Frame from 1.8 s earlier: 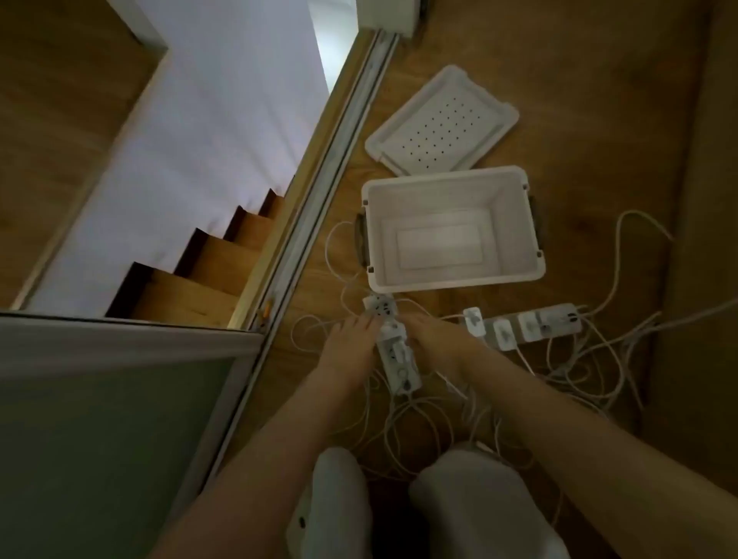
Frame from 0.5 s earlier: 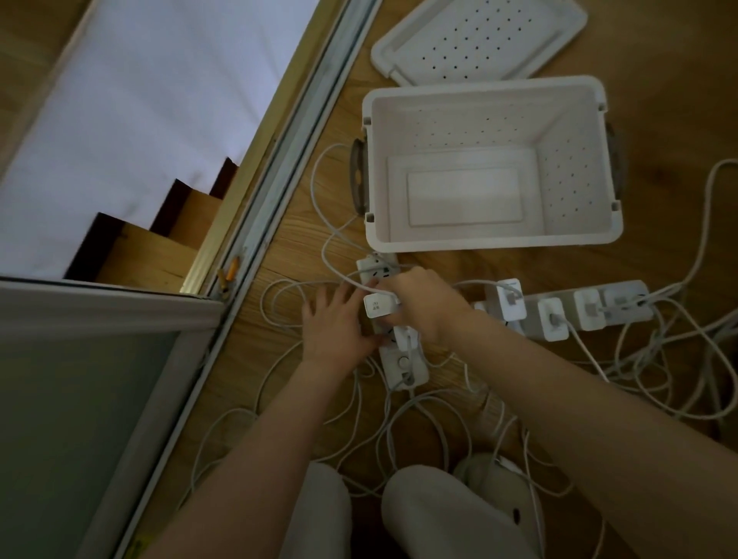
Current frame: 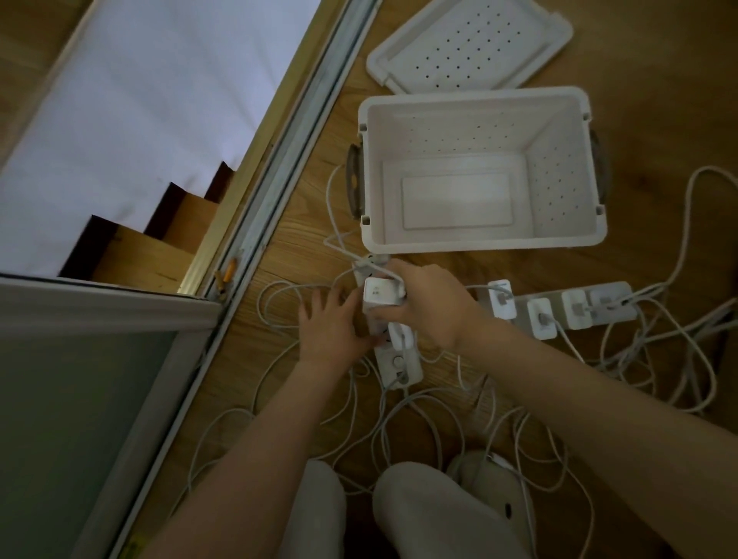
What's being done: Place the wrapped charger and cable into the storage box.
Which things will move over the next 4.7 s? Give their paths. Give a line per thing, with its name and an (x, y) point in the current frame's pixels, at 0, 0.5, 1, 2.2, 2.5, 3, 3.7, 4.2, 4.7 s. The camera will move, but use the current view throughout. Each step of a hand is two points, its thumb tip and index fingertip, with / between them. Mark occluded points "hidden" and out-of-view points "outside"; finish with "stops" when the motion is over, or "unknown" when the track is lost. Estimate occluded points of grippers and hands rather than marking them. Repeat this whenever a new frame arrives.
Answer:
left hand: (384, 333)/(360, 278) (374, 300)/(377, 271) unknown
right hand: (363, 305)/(368, 272) (374, 265)/(391, 265) unknown

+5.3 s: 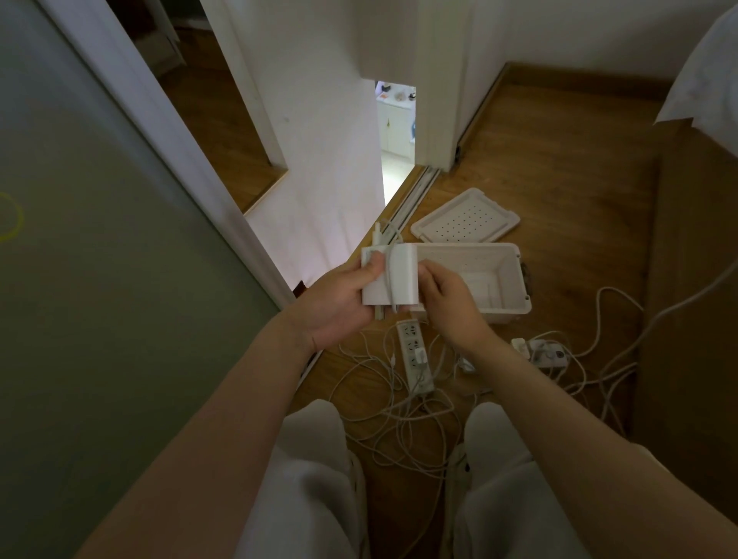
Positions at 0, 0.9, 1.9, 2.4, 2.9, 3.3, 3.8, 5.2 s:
large white charger with cable: (390, 274) (362, 283) (396, 273) (386, 259) (385, 277) (404, 299) (408, 280) (394, 298)
left hand: (381, 254)/(401, 248) (372, 285)/(370, 267) (388, 251)/(409, 239) (382, 242)/(386, 230) (390, 280)/(393, 259) (412, 291)/(422, 279) (400, 256)/(424, 249) (405, 296)/(408, 288)
right hand: (415, 267)/(403, 286) (396, 299)/(390, 294) (417, 261)/(398, 281) (401, 295)/(385, 306) (396, 301)/(382, 292) (442, 259)/(443, 260) (438, 251)/(433, 281) (425, 273)/(425, 275)

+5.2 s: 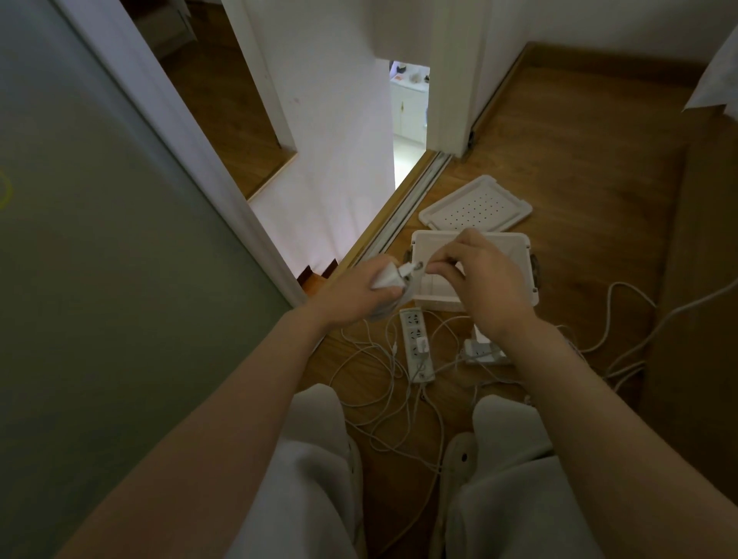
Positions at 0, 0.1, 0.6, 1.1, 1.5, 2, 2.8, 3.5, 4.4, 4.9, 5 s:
large white charger with cable: (393, 286) (399, 291) (406, 265) (375, 234) (370, 242) (402, 289) (401, 251) (359, 237) (403, 277) (392, 245) (383, 239)
left hand: (405, 284)/(408, 276) (413, 281)/(422, 274) (400, 239)/(428, 235) (371, 219)/(369, 208) (375, 243)/(370, 219) (412, 287)/(422, 272) (395, 236)/(416, 219) (360, 232)/(351, 209) (400, 258)/(418, 250) (384, 232)/(409, 228) (377, 224)/(395, 220)
right hand: (427, 260)/(427, 262) (438, 247)/(440, 248) (432, 241)/(433, 275) (392, 281)/(379, 296) (399, 272)/(390, 276) (428, 246)/(433, 257) (415, 251)/(397, 251) (388, 280)/(376, 289) (433, 242)/(426, 249) (410, 264)/(396, 262) (404, 274)/(390, 269)

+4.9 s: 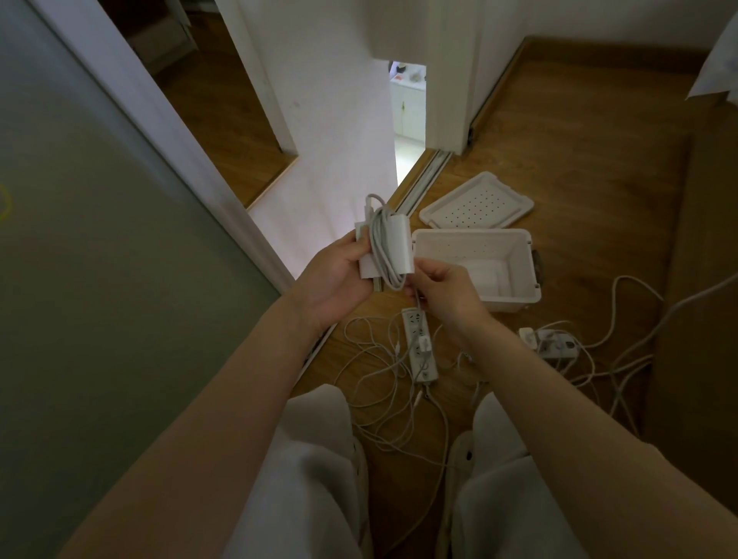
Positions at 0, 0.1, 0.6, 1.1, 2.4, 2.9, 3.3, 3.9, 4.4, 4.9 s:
large white charger with cable: (385, 246) (377, 240) (361, 236) (386, 283) (376, 242) (367, 256) (383, 306) (400, 293) (410, 293) (411, 290)
left hand: (377, 232)/(401, 227) (369, 225)/(388, 220) (368, 226)/(355, 205) (394, 284)/(397, 266) (378, 227)/(381, 215) (363, 259)/(363, 237) (395, 306)/(404, 291) (395, 266)/(418, 276) (416, 258)/(418, 268) (429, 287)/(415, 256)
right hand: (405, 263)/(391, 262) (398, 274)/(385, 269) (386, 306)/(369, 292) (404, 274)/(410, 273) (393, 292)/(372, 294) (386, 303)/(375, 291) (411, 280)/(408, 267) (428, 252)/(413, 264) (444, 251)/(432, 273) (444, 250)/(429, 275)

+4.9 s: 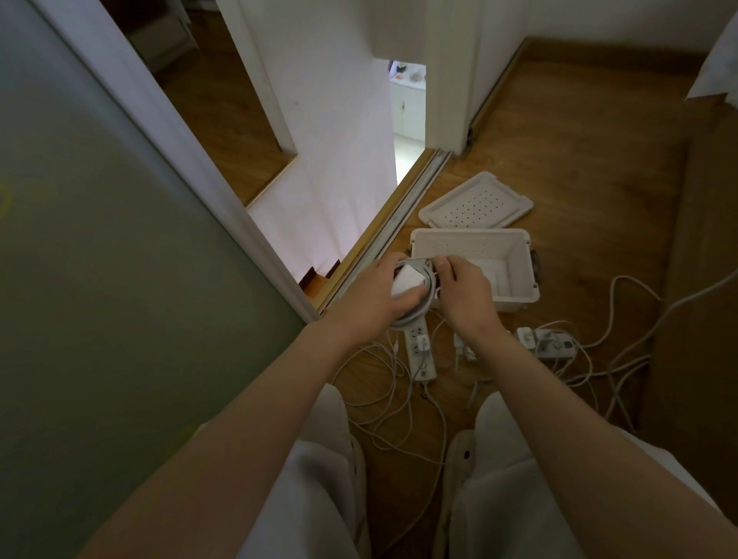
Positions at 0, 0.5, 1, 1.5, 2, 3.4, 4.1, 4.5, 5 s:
large white charger with cable: (409, 288) (391, 271) (405, 270) (402, 271) (410, 282) (408, 274) (398, 262) (403, 265) (434, 269)
left hand: (427, 286)/(414, 254) (403, 253)/(391, 237) (411, 245)/(411, 239) (403, 241)/(410, 239) (422, 261)/(420, 246) (408, 246)/(401, 247) (406, 239)/(386, 228) (391, 231)/(384, 239) (414, 251)/(405, 246)
right hand: (442, 248)/(428, 273) (429, 271)/(418, 281) (418, 268)/(412, 270) (426, 268)/(410, 265) (421, 282)/(410, 284) (455, 240)/(439, 244) (446, 276)/(438, 263) (424, 277)/(410, 273) (441, 252)/(441, 263)

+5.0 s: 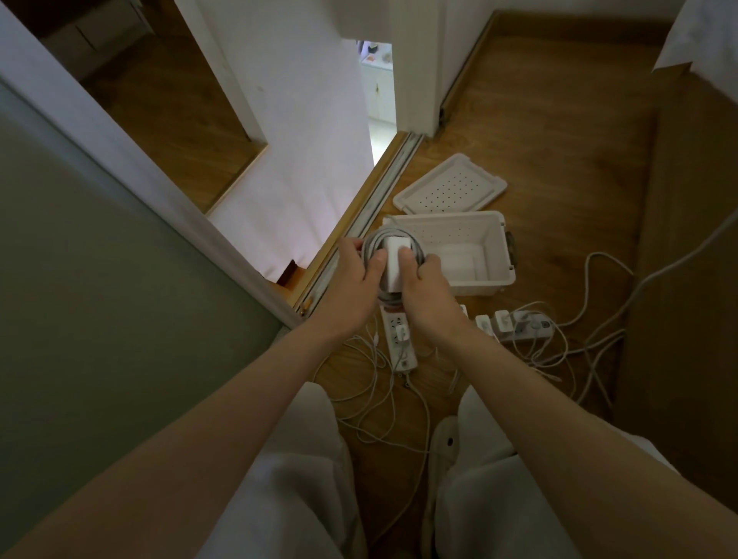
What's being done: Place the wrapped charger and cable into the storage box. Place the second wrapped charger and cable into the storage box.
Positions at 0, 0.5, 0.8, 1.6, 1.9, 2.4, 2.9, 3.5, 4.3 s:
large white charger with cable: (394, 263) (408, 260) (420, 277) (409, 251) (410, 258) (413, 256) stops
left hand: (377, 244)/(368, 239) (401, 251)/(388, 260) (404, 277)/(398, 268) (386, 290)/(387, 286) (388, 292)/(389, 287) (388, 291)/(389, 286) (389, 289)/(389, 286) (390, 280)/(392, 278) (401, 351)/(393, 311)
right hand: (405, 243)/(409, 254) (401, 239)/(403, 267) (419, 264)/(422, 292) (407, 240)/(432, 245) (418, 260)/(421, 271) (418, 259)/(428, 243) (439, 254)/(439, 237) (404, 278)/(396, 272) (391, 336)/(396, 330)

